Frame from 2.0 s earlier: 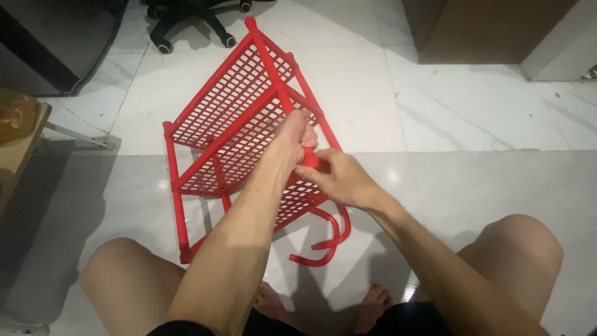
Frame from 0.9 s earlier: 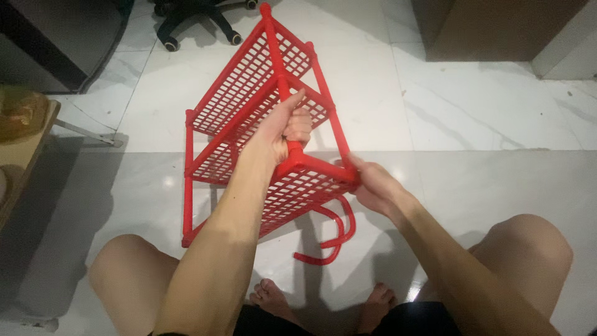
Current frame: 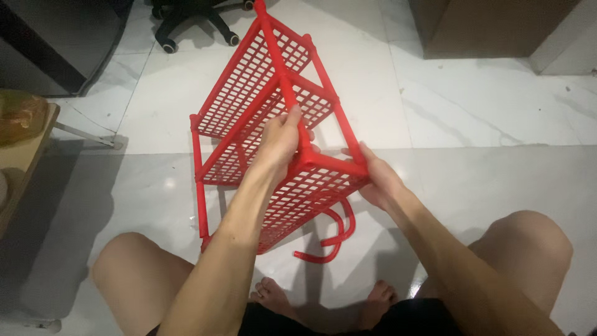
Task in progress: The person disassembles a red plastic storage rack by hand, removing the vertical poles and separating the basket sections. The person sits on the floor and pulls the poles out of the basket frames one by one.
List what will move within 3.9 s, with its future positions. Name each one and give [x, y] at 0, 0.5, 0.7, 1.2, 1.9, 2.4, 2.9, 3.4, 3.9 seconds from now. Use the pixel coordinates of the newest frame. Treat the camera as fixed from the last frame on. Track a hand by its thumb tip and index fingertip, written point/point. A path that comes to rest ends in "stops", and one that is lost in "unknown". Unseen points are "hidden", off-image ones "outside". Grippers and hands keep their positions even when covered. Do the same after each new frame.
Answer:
red plastic storage rack: [261, 121] [263, 122] [265, 122] [268, 124] [270, 126] [273, 127] [274, 131] [272, 136] [271, 139]
red mesh basket shelf: [294, 196] [295, 197] [295, 198] [283, 202] [279, 202] [277, 203] [271, 206] [266, 209] [263, 210]
red plastic pole: [297, 115] [305, 116] [312, 114] [323, 115] [328, 112] [336, 117] [341, 125] [337, 131] [337, 142]
red plastic pole: [348, 132] [346, 123] [352, 124] [354, 127] [356, 126] [358, 148] [360, 170] [362, 191] [360, 197]
left hand: [296, 106]/[309, 125] [302, 108]/[316, 126] [311, 108]/[323, 125] [316, 138]/[316, 150] [333, 167]/[314, 166] [332, 174]/[316, 169] [334, 176]/[318, 168] [354, 175]/[333, 161] [354, 175]/[332, 175]
right hand: [363, 144]/[342, 153] [352, 126]/[350, 126] [332, 131]/[330, 147] [332, 132]/[333, 154] [331, 125]/[334, 155] [332, 131]/[341, 146] [338, 135]/[346, 147] [344, 139]/[332, 154] [332, 139]/[326, 154]

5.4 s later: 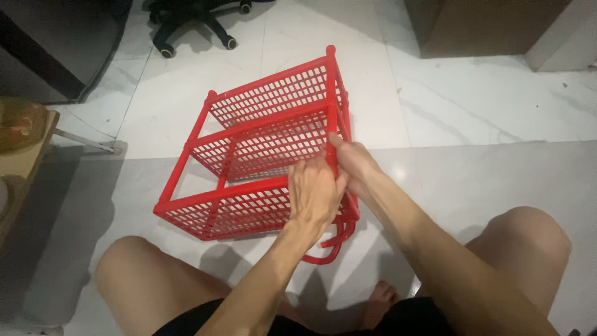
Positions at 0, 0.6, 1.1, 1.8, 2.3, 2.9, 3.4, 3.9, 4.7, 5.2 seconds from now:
red plastic storage rack: [271, 140] [274, 144] [277, 144] [273, 130] [268, 133] [266, 134] [271, 131] [264, 133] stops
red mesh basket shelf: [257, 207] [257, 210] [256, 207] [279, 206] [276, 209] [280, 209] [280, 208] [277, 214] [273, 217] [272, 217]
red plastic pole: [332, 142] [340, 150] [341, 149] [325, 127] [323, 130] [323, 129] [326, 131] [319, 132] [315, 136] [313, 134]
red plastic pole: hidden hidden hidden [359, 146] [355, 151] [360, 162] [360, 160] [356, 162] [350, 158] [350, 159]
left hand: [346, 172]/[323, 154] [351, 179]/[336, 177] [351, 180]/[333, 167] [323, 151]/[322, 154] [315, 120]/[333, 130] [314, 113]/[330, 123] [319, 110]/[333, 123] [313, 109]/[326, 125] [322, 115]/[321, 127] [322, 113]/[320, 127]
right hand: [333, 133]/[319, 143] [335, 136]/[324, 144] [339, 137]/[328, 149] [328, 142]/[322, 162] [322, 157]/[330, 157] [324, 156]/[335, 145] [325, 156]/[330, 163] [321, 158]/[327, 159] [307, 187]/[317, 185] [308, 182]/[316, 183]

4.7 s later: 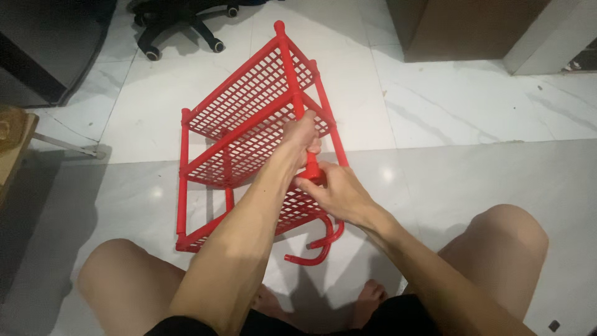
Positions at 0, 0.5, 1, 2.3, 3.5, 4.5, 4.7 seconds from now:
red plastic storage rack: [254, 133] [251, 131] [254, 132] [258, 123] [268, 135] stops
red mesh basket shelf: [266, 213] [267, 210] [266, 210] [288, 226] [288, 217] stops
red plastic pole: [305, 133] [304, 131] [306, 132] [315, 127] [334, 165] [328, 175] [323, 171]
red plastic pole: [340, 154] [340, 154] [341, 154] [346, 153] [348, 190] [352, 177] [353, 176]
left hand: [312, 113]/[311, 125] [312, 112]/[310, 125] [315, 113]/[310, 124] [310, 108]/[325, 116] [322, 159]/[332, 155] [300, 146]/[297, 136] [299, 143]/[291, 132]
right hand: [300, 182]/[309, 180] [300, 177]/[308, 178] [300, 180]/[308, 177] [358, 193]/[360, 190] [327, 160]/[321, 161] [317, 158]/[323, 174] [317, 154]/[317, 174]

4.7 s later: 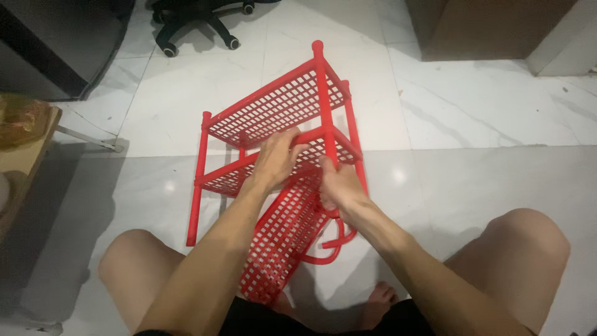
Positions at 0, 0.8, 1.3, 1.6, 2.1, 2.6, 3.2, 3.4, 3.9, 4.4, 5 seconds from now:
red plastic storage rack: [273, 133] [253, 127] [253, 127] [251, 128] [251, 128] [255, 127] [252, 125] [256, 124] [260, 124] stops
red plastic pole: [331, 174] [340, 157] [345, 161] [345, 161] [345, 161] [342, 160] [339, 158] [338, 160] [335, 158] [333, 157] [330, 160]
red plastic pole: [362, 180] [353, 149] [354, 145] [353, 144] [352, 147] [356, 149] [354, 146] [358, 155] [360, 158] [359, 156] [360, 161]
left hand: [307, 145]/[300, 133] [303, 141]/[298, 131] [305, 142]/[301, 134] [305, 143]/[300, 134] [304, 145]/[302, 134] [304, 143]/[300, 134] [300, 141]/[297, 131] [300, 141]/[297, 132] [304, 141]/[300, 127] [303, 133]/[307, 119] [301, 135]/[305, 123]
right hand: [325, 157]/[325, 177] [333, 140]/[340, 167] [335, 144]/[342, 167] [334, 151]/[344, 161] [334, 153]/[339, 168] [335, 155]/[336, 174] [333, 147]/[335, 168] [334, 151]/[339, 174] [329, 149]/[331, 174] [326, 147]/[333, 171] [324, 150]/[329, 175]

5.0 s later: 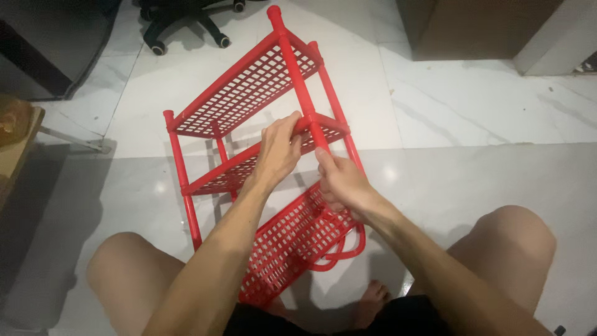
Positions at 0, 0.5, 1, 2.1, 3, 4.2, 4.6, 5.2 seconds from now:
red plastic pole: [326, 161] [327, 164] [327, 165] [339, 202] [325, 222] [266, 249] stops
red plastic pole: [356, 161] [358, 166] [359, 168] [354, 174] [352, 182] [325, 183] stops
left hand: [296, 135]/[300, 122] [300, 138]/[304, 122] [300, 139]/[302, 126] [296, 136]/[295, 116] [290, 132]/[287, 109] [319, 141]/[320, 118] [316, 140]/[315, 128] [311, 136]/[310, 128]
right hand: [320, 150]/[326, 176] [322, 155]/[322, 180] [322, 157]/[322, 182] [334, 205]/[331, 208] [339, 238]/[340, 208] [330, 153]/[314, 170] [330, 154]/[320, 178] [329, 152]/[319, 175]

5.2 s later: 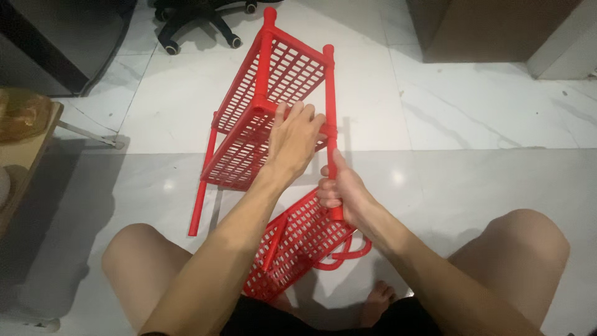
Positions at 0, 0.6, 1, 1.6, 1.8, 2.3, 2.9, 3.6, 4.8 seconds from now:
red plastic storage rack: [271, 112] [272, 111] [272, 111] [272, 110] [272, 110] [271, 111] [272, 113] [273, 122] [265, 146]
red plastic pole: [334, 179] [334, 181] [331, 182] [330, 182] [330, 182] [333, 182] [344, 214] [338, 224] [341, 225]
left hand: [321, 134]/[320, 127] [322, 136]/[322, 127] [324, 140]/[324, 128] [321, 140]/[323, 128] [321, 138]/[322, 128] [319, 139]/[320, 127] [337, 148]/[314, 121] [316, 163]/[304, 144] [300, 190]/[296, 179]
right hand: [337, 150]/[327, 172] [338, 152]/[327, 175] [337, 155]/[325, 177] [336, 156]/[324, 177] [336, 154]/[324, 177] [336, 153]/[325, 175] [335, 213]/[330, 210] [355, 216]/[348, 212] [341, 186]/[339, 176]

